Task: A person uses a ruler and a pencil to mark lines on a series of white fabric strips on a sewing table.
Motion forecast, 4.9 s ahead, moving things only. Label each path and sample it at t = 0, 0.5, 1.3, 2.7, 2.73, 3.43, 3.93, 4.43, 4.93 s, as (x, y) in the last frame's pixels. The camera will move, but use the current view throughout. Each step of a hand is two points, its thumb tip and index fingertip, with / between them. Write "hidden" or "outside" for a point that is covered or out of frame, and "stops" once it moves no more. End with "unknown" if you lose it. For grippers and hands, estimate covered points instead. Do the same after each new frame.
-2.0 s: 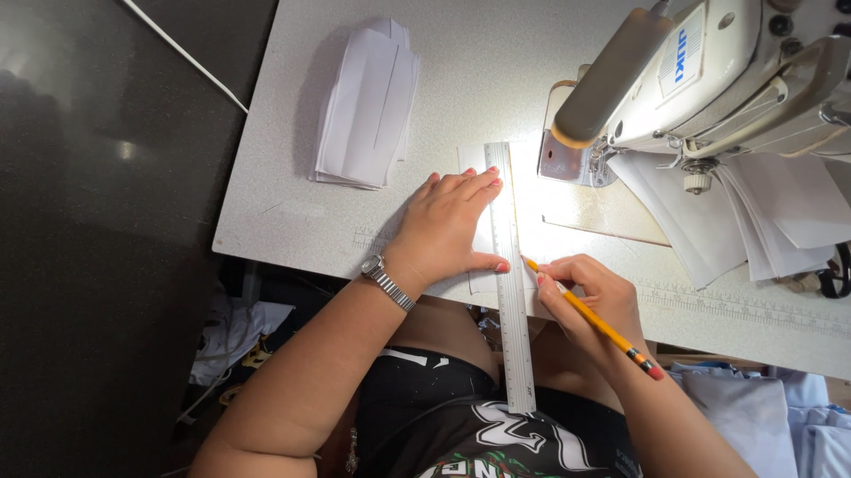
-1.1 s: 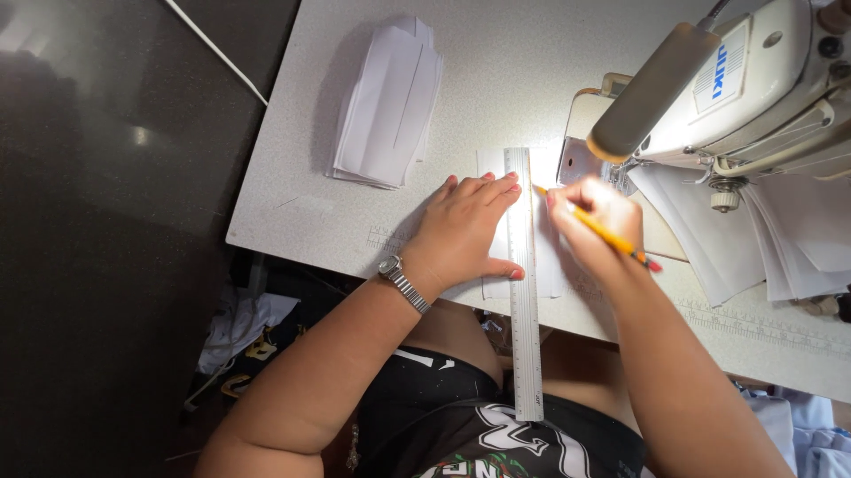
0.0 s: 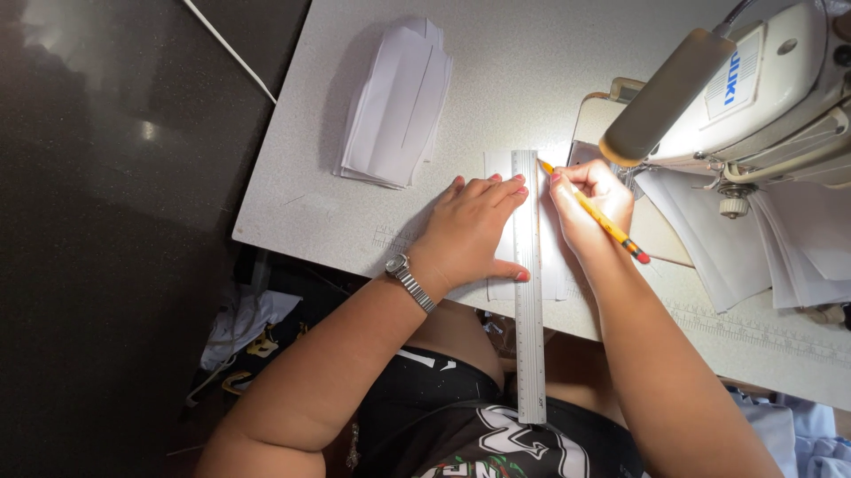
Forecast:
metal ruler: (528, 285) (528, 288) (529, 287) (657, 367) (676, 367) (624, 332) (580, 303) (534, 298) (535, 299)
yellow pencil: (594, 211) (625, 257) (626, 248) (743, 466) (761, 470) (679, 405) (617, 357) (611, 234) (597, 223)
white fabric strip: (527, 226) (526, 227) (526, 226) (543, 227) (527, 204) (402, 122) stops
white fabric strip: (714, 242) (714, 242) (714, 242) (714, 242) (714, 242) (595, 277) (526, 235) stops
left hand: (525, 280)/(520, 200) (526, 281)/(520, 200) (524, 279)/(521, 200) (514, 217)/(509, 214) (502, 200)/(494, 195) (601, 319)/(591, 284) (522, 232)/(521, 184) (535, 268)/(526, 219) (535, 277)/(530, 212)
right hand: (557, 174)/(555, 173) (566, 230)/(566, 234) (568, 235)/(567, 243) outside/(705, 408) outside/(722, 417) unknown

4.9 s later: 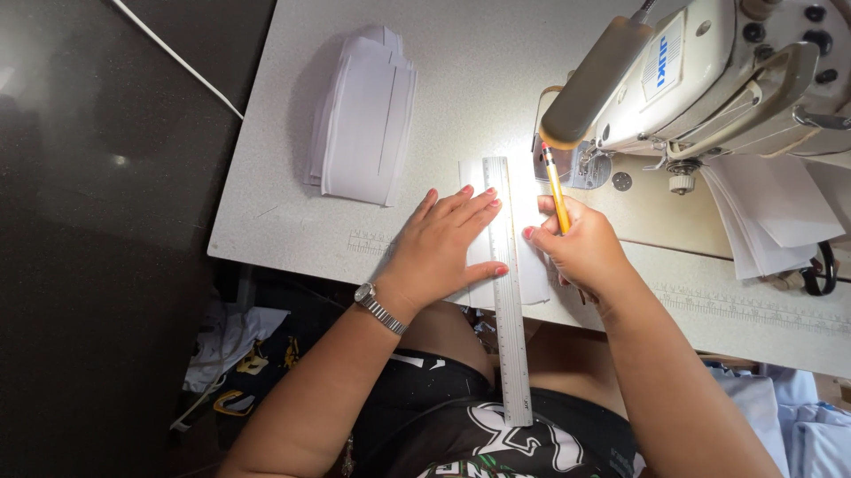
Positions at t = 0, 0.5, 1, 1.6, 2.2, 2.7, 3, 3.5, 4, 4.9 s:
metal ruler: (507, 291) (490, 280) stops
yellow pencil: (561, 212) (538, 197) (522, 204) (544, 201) (539, 208) (595, 205) (656, 300) (568, 294) (571, 322) (560, 285)
white fabric strip: (505, 232) (485, 215) stops
left hand: (505, 269)/(496, 206) (488, 265)/(480, 191) stops
right hand: (530, 235)/(536, 211) (517, 223)/(520, 198) (501, 227)/(505, 211) (517, 228)/(525, 215) (517, 233)/(519, 216) (560, 209)/(553, 227) (585, 270)/(570, 288) (540, 272)/(542, 253) (539, 295)/(531, 285) (525, 255)/(523, 260)

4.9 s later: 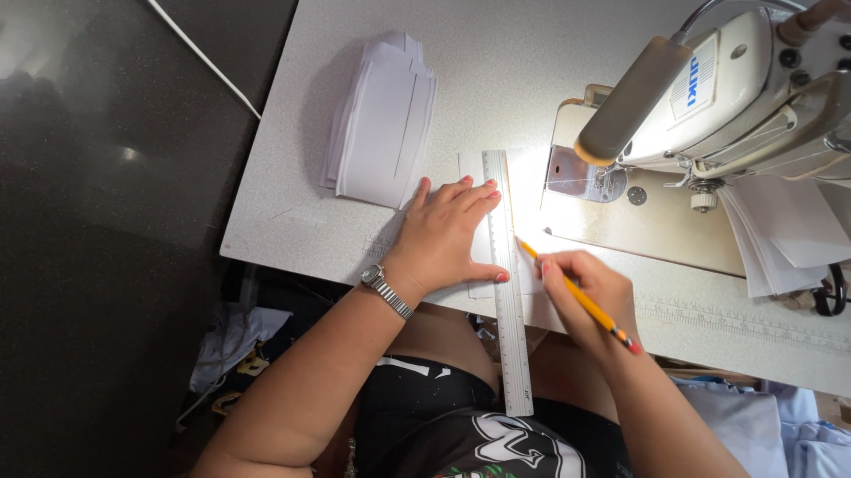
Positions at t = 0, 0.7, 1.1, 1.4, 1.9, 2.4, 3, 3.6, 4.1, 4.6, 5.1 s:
metal ruler: (507, 283) (506, 282) (505, 280) (505, 280) (505, 280) (504, 277) (506, 283) (515, 281) (718, 287) (730, 248) (730, 248)
yellow pencil: (578, 295) (568, 244) (574, 231) (562, 202) (559, 210) (563, 196) (570, 234) (543, 372) (605, 349) (667, 326) (728, 303)
white fabric strip: (501, 223) (504, 223) (503, 222) (505, 223) (504, 223) (505, 221) (503, 223) (502, 224) (509, 171) (398, 139) (398, 139)
white fabric strip: (795, 220) (795, 220) (795, 220) (795, 220) (795, 220) (795, 220) (795, 220) (795, 220) (795, 220) (674, 248) (551, 276)
left hand: (506, 280)/(496, 199) (506, 277)/(496, 201) (505, 277)/(494, 201) (505, 278)/(494, 202) (505, 277)/(494, 201) (505, 276)/(494, 202) (503, 276)/(495, 200) (503, 261)/(492, 182) (500, 210)/(499, 164) (504, 242)/(483, 212) (550, 321)/(554, 280)
right hand: (545, 264)/(541, 269) (539, 218)/(536, 225) (538, 206)/(529, 209) (538, 181)/(529, 184) (535, 185)/(526, 185) (538, 174)/(530, 175) (539, 210)/(537, 220) (533, 383)/(549, 298) (746, 331)/(770, 291) unknown

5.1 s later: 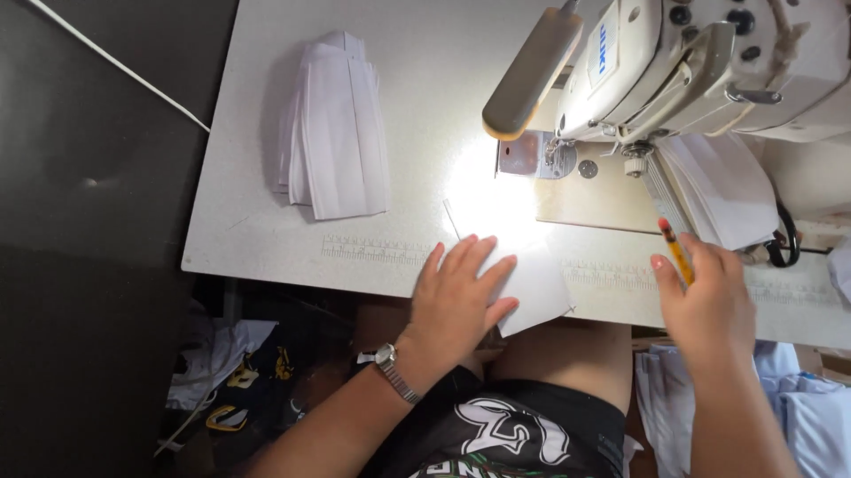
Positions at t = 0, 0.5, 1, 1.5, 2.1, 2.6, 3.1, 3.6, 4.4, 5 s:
metal ruler: (669, 212) (668, 226) (648, 258) (462, 256) (463, 268) (465, 280) stops
yellow pencil: (683, 268) (713, 245) (739, 318) (549, 316) (524, 212) (520, 214) (505, 218) (519, 215) (509, 217) (650, 286)
white fabric strip: (508, 259) (467, 221) (464, 209) (470, 208) (464, 216) stops
left hand: (512, 304)/(510, 262) (460, 263)/(466, 217) (452, 248)/(472, 211) (464, 232)/(446, 175) (466, 255)/(457, 207) (469, 267)/(460, 201) stops
right hand: (658, 265)/(684, 245) (672, 260)/(691, 255) (688, 340)/(718, 348) (505, 330)/(519, 331) (484, 236)/(501, 214) (486, 239)/(498, 205) (477, 236)/(480, 203) (486, 236)/(499, 195) (480, 236)/(485, 197) (609, 247)/(571, 259)

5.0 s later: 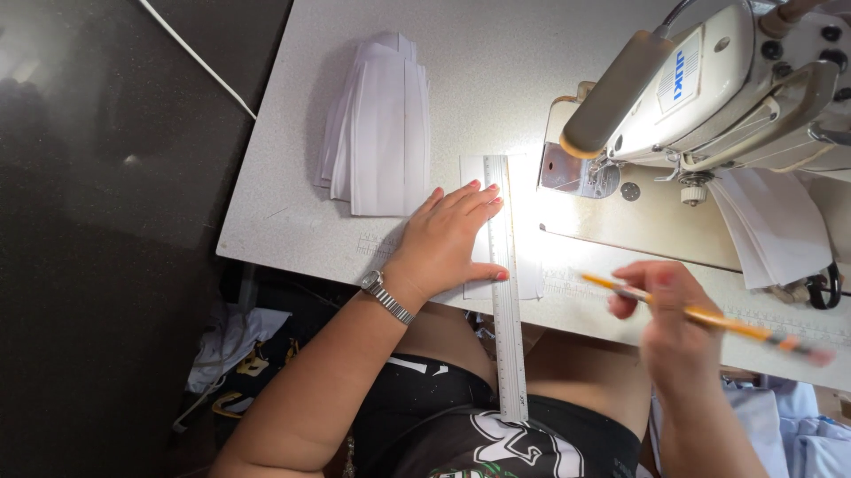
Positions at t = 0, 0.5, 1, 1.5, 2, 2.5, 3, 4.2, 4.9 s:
metal ruler: (505, 288) (505, 287) (506, 288) (506, 287) (506, 288) (506, 289) (505, 287) (507, 291) (674, 283)
yellow pencil: (702, 316) (586, 330) (579, 324) (567, 241) (585, 301) (564, 220) (552, 204) (552, 314) (740, 312)
white fabric strip: (501, 226) (501, 227) (502, 227) (502, 227) (501, 227) (499, 229) (499, 227) (502, 231) (530, 236)
left hand: (505, 279)/(499, 203) (505, 279)/(499, 203) (507, 279)/(497, 209) (506, 279)/(497, 209) (503, 277)/(497, 208) (504, 277)/(496, 209) (503, 277)/(497, 209) (506, 282)/(504, 203) (509, 259)/(514, 218)
right hand: (663, 272)/(615, 279) (547, 310)/(546, 299) (538, 300)/(541, 294) (536, 223)/(538, 223) (541, 274)/(543, 278) (534, 199)/(534, 202) (528, 184)/(527, 188) (525, 300)/(543, 254) (705, 311)/(729, 277)

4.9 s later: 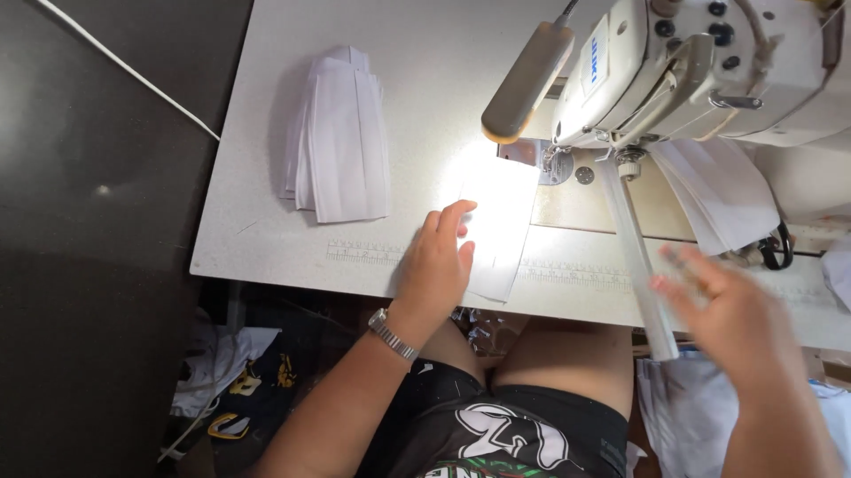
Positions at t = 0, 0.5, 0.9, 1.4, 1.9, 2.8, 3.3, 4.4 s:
metal ruler: (637, 259) (637, 248) (637, 248) (637, 248) (637, 248) (536, 259) (483, 265) (491, 287)
yellow pencil: (694, 279) (734, 211) (783, 205) (782, 207) (522, 337) (548, 328) (564, 322) (527, 208)
white fabric strip: (489, 226) (342, 152) (349, 146) (336, 146) (341, 145) (341, 145) (341, 145) hidden
white fabric strip: (725, 194) (720, 183) (710, 182) (721, 182) (488, 273) (480, 231) stops
left hand: (471, 250)/(472, 210) (332, 159)/(307, 117) (339, 152)/(327, 134) (327, 174)/(307, 130) (485, 286)/(485, 257) (465, 238)/(461, 200) (468, 244)/(463, 199) (484, 262)/(477, 203)
right hand: (661, 281)/(683, 247) (731, 214)/(731, 211) (738, 203)/(745, 210) (735, 206)/(768, 217) (530, 341)/(531, 315) unknown

